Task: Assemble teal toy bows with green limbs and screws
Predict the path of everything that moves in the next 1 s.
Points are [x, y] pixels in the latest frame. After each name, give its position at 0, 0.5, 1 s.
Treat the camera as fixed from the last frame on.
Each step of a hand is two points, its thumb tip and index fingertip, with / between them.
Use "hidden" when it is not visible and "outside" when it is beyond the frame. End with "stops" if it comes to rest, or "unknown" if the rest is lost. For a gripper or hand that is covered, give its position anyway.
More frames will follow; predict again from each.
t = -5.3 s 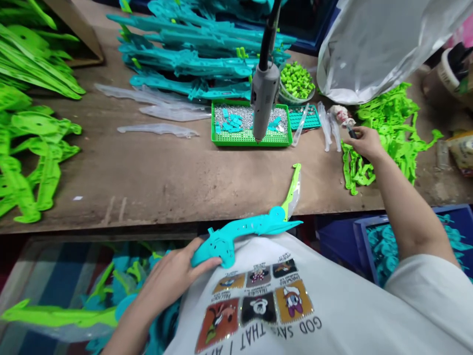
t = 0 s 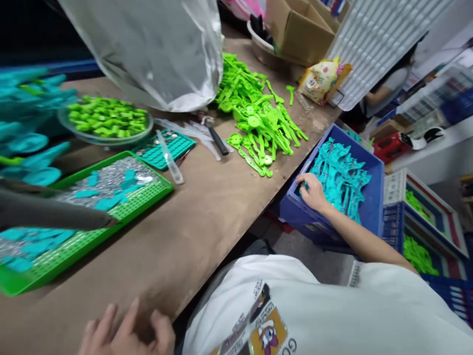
right hand: [306, 182]/[299, 180] [355, 175]/[354, 179] [336, 189]/[337, 187]

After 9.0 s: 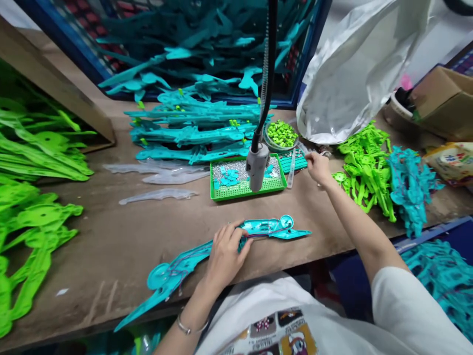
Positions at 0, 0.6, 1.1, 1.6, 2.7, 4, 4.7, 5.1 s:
teal bow half-shell: [225, 242] [229, 240] [231, 239] [232, 241] [238, 241] [231, 239] [236, 242] [235, 239]
thin red LED wire: [255, 236] [260, 237] [261, 238] [260, 238] [189, 277] [188, 268] [192, 275] [200, 261]
left hand: [248, 239]/[248, 238] [249, 239]/[249, 241] [249, 240]/[250, 241] [251, 240]/[252, 241] [258, 232]/[261, 236] [249, 236]/[251, 238] [254, 235]/[256, 240] [251, 236]/[252, 241]
right hand: [311, 161]/[304, 158] [304, 155]/[301, 154] [304, 153]/[302, 153] [300, 154]/[299, 153] [275, 222]/[269, 224] [286, 154]/[285, 157] [273, 222]/[273, 225] [264, 237]/[258, 227]

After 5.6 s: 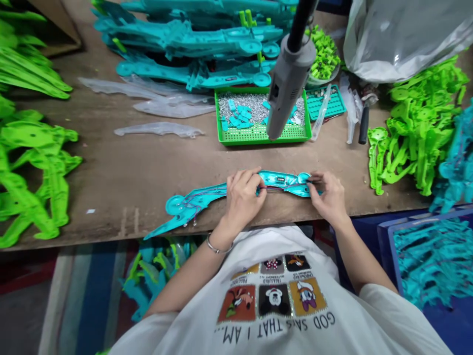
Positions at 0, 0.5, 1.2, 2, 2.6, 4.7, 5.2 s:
teal bow half-shell: [244, 185] [250, 186] [258, 184] [246, 188] [250, 184] [250, 189] [250, 189]
thin red LED wire: [207, 194] [215, 192] [219, 192] hidden hidden [287, 207] [310, 253]
left hand: [260, 187]/[263, 189] [290, 204]/[291, 185] [288, 203]/[292, 200] [198, 217]/[204, 195] [193, 225]/[143, 190] [163, 198]/[155, 199] [261, 165]/[251, 175]
right hand: [312, 184]/[311, 177] [301, 202]/[308, 193] [293, 213]/[302, 199] [250, 208]/[243, 205] [182, 205]/[169, 201] [382, 189]/[404, 188] unknown

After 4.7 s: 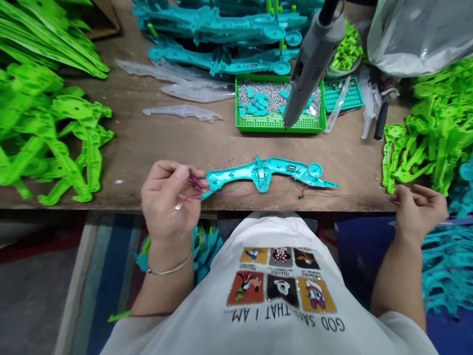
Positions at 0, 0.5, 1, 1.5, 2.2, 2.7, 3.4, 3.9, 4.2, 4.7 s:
thin red LED wire: [296, 194] [324, 214] [330, 214] [269, 191] [265, 169] [264, 172] [268, 173] [267, 170] stops
left hand: [185, 168]/[177, 170] [287, 126]/[275, 138] [357, 178]/[364, 178] [259, 188]/[261, 189] [247, 180]/[249, 171] [246, 194]/[244, 197] [256, 183]/[254, 178] [253, 180]/[254, 179] [252, 180]/[254, 177] [248, 178]/[251, 182]

